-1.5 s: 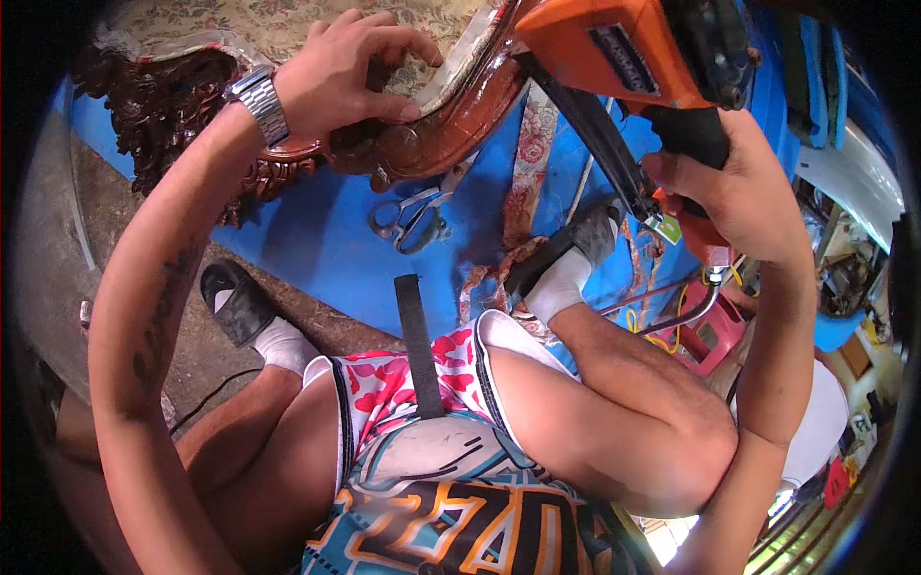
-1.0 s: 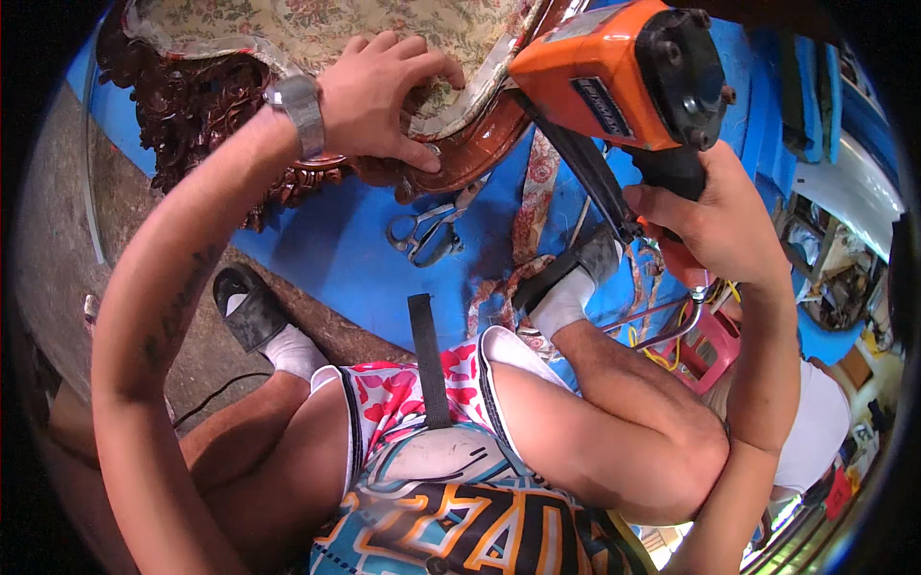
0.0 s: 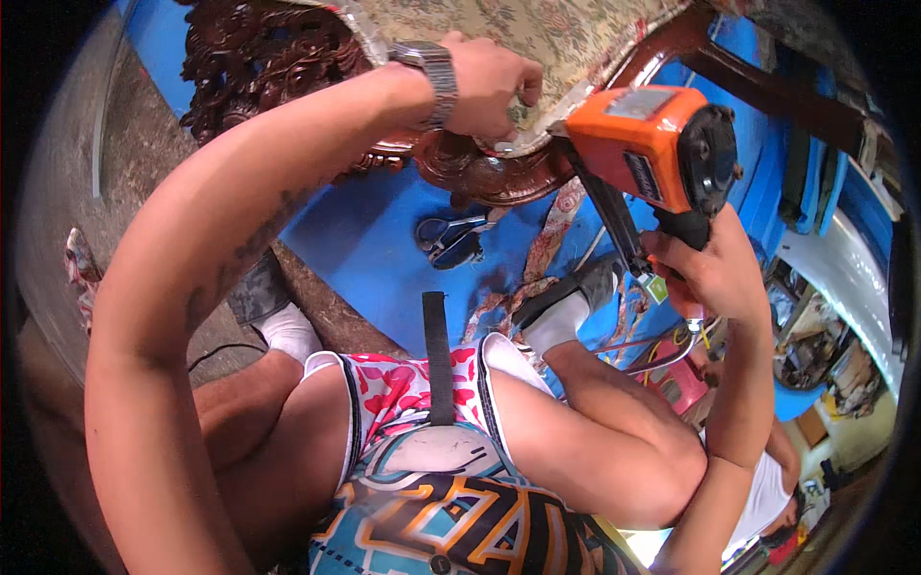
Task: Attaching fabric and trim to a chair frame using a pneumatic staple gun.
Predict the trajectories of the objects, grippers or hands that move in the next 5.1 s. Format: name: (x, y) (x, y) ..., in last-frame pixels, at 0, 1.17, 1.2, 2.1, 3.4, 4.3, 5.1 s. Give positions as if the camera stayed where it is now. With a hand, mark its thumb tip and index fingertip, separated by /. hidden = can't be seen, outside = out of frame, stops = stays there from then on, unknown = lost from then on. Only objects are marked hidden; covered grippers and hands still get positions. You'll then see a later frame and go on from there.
orange pneumatic staple gun: (648, 175) (599, 182) (602, 184) (603, 175) (722, 56) (718, 56) (804, 237)
left hand: (505, 130)/(522, 92) (501, 80)/(478, 92) (502, 80)/(476, 94) (502, 55)/(484, 89) outside/(705, 51) outside/(663, 63) (835, 217)/(809, 256)
right hand: (649, 244)/(642, 207) (603, 246)/(611, 227) (603, 249)/(612, 230) (610, 252)/(614, 219) (747, 52)/(714, 46) (692, 205)/(711, 188) (808, 226)/(782, 220)

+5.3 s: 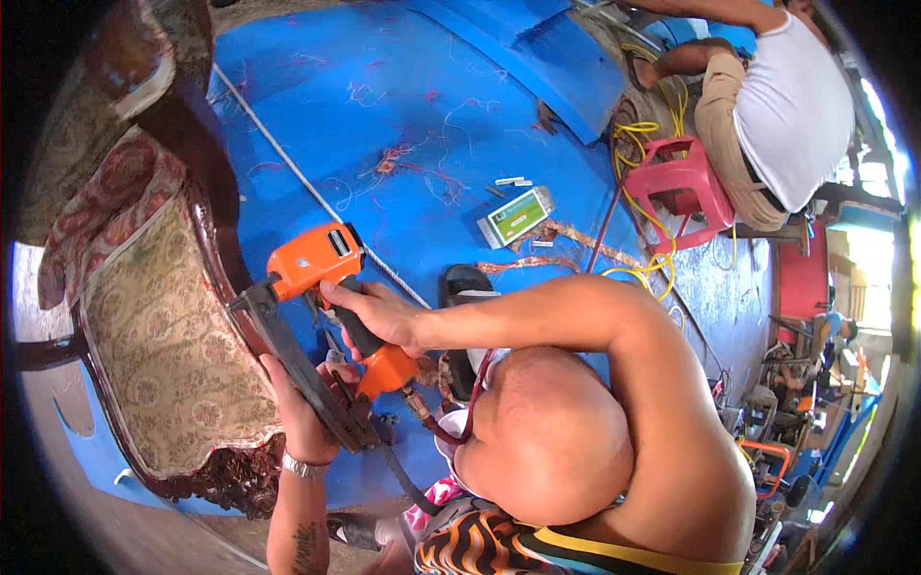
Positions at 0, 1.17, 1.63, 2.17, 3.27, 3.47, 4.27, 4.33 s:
orange pneumatic staple gun: (328, 309) (367, 177) (348, 203) (417, 255) (355, 244) (364, 226) (376, 225) (379, 222)
green and white staple box: (517, 217) (517, 217) (517, 217) (517, 217) (517, 217) (517, 217) (446, 208) (426, 212)
left hand: (262, 352)/(338, 374) (247, 351)/(251, 363) (213, 523)/(238, 504) (388, 260)/(426, 274) (406, 351)/(385, 316) (402, 331)/(386, 315) (408, 322)/(391, 303) (410, 320)/(393, 304)
right hand: (325, 282)/(335, 317) (372, 156)/(370, 193) (354, 167)/(345, 202) (423, 230)/(411, 268) (526, 234)/(530, 221) (532, 216)/(536, 206) (453, 220)/(463, 183) (443, 219)/(454, 184)

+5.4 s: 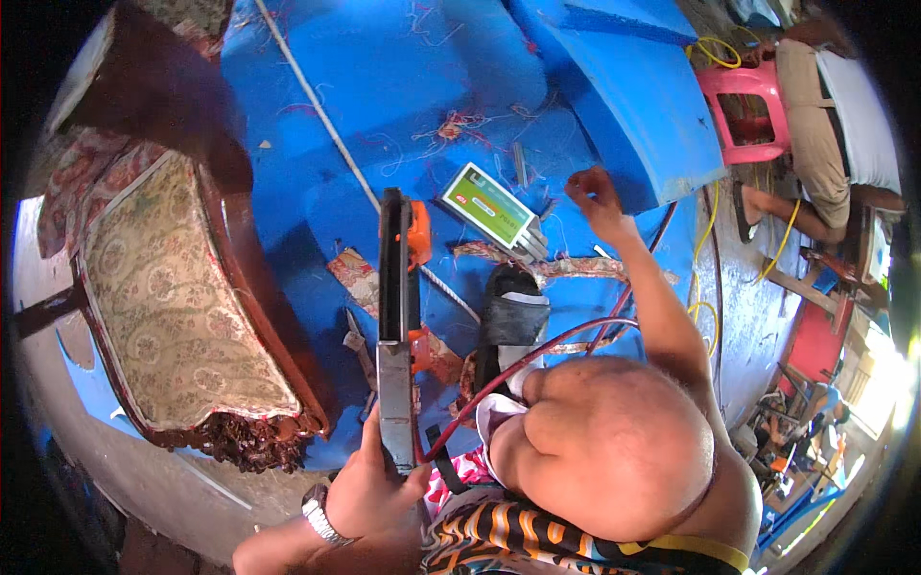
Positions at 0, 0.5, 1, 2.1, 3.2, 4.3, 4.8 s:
orange pneumatic staple gun: (400, 299) (401, 317) (384, 370) (390, 299) (374, 355) (338, 458) (322, 483)
strip of staples: (520, 162) (495, 162) hidden hidden hidden hidden hidden
left hand: (423, 472)/(380, 403) (429, 491)/(375, 417) (417, 497)/(365, 423) (418, 476)/(367, 394) (404, 491)/(356, 416) (351, 545)/(282, 513) (324, 561)/(313, 509)
right hand: (561, 188)/(572, 185) (500, 175)/(507, 160) (389, 367)/(354, 371) (566, 221)/(562, 200) (405, 345)/(360, 352) (387, 394)/(370, 361) (371, 463)/(368, 414)

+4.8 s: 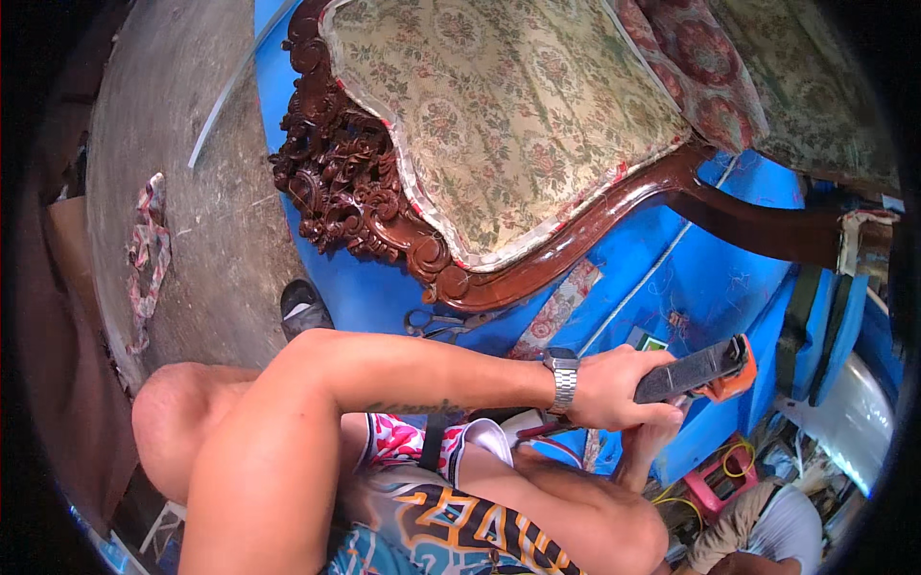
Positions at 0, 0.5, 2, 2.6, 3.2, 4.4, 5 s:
orange pneumatic staple gun: (698, 374) (730, 396) (597, 309) (554, 308) (607, 359) (541, 370) (635, 412)
left hand: (674, 423)/(676, 376) (627, 432)/(632, 366) (336, 186)/(356, 121) unknown
right hand: (678, 391)/(677, 367) (695, 457)/(674, 405) (418, 305)/(429, 290) (379, 296)/(385, 276) (474, 353)/(481, 316) (537, 393)/(549, 342) (643, 437)/(671, 415)

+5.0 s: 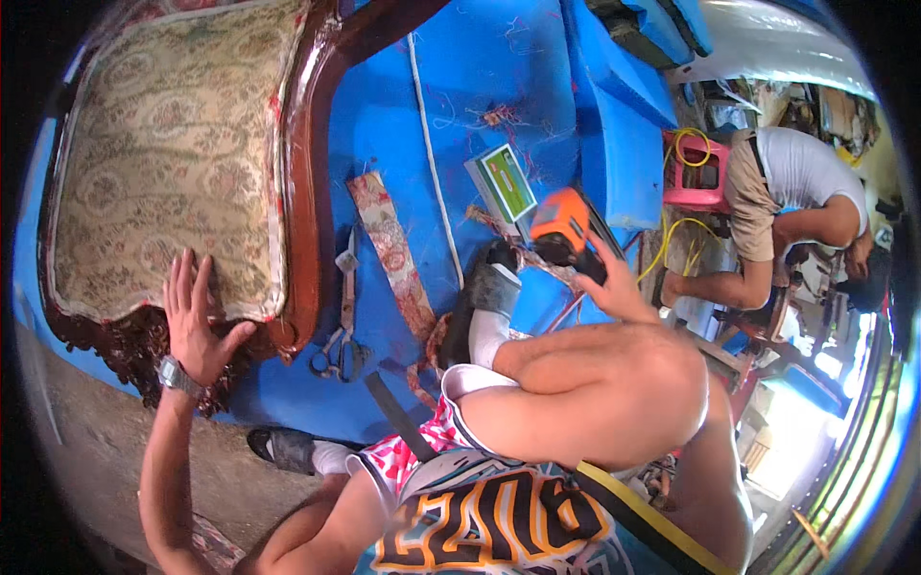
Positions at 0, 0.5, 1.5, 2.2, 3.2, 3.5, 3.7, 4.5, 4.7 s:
orange pneumatic staple gun: (568, 237) (582, 285) (538, 266) stops
long white trim strip: hidden hidden hidden hidden (121, 226) (215, 275) (259, 303) (265, 77) (130, 112)
left hand: (249, 325)/(204, 256) (263, 350)/(237, 303) unknown
right hand: (576, 287)/(583, 237) (571, 320)/(592, 291) (166, 331)/(208, 323) (124, 352)/(141, 288) unknown

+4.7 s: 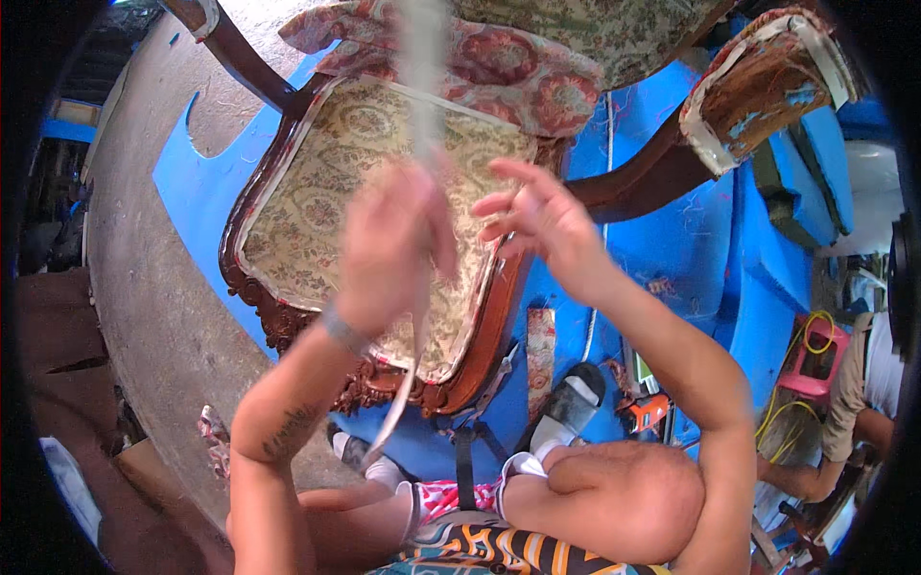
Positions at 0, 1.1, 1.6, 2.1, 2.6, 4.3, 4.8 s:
orange pneumatic staple gun: (645, 410) (645, 410) (645, 410) (645, 410) (645, 410) (613, 398) (724, 362)
long white trim strip: (423, 244) (497, 200) (475, 190) (449, 249) (481, 162) (464, 269) (455, 288)
left hand: (420, 176)/(444, 199) (464, 293)/(448, 195) (469, 225)/(457, 180) (462, 182)/(465, 152) (481, 181)/(479, 160) (482, 169)/(489, 155) (456, 196)/(469, 178)
right hand: (512, 197)/(492, 166) (444, 272)/(426, 261) (519, 284)/(516, 235) (592, 370)/(610, 344) (603, 368)/(630, 342) (453, 422)/(429, 380) (538, 414)/(560, 381)

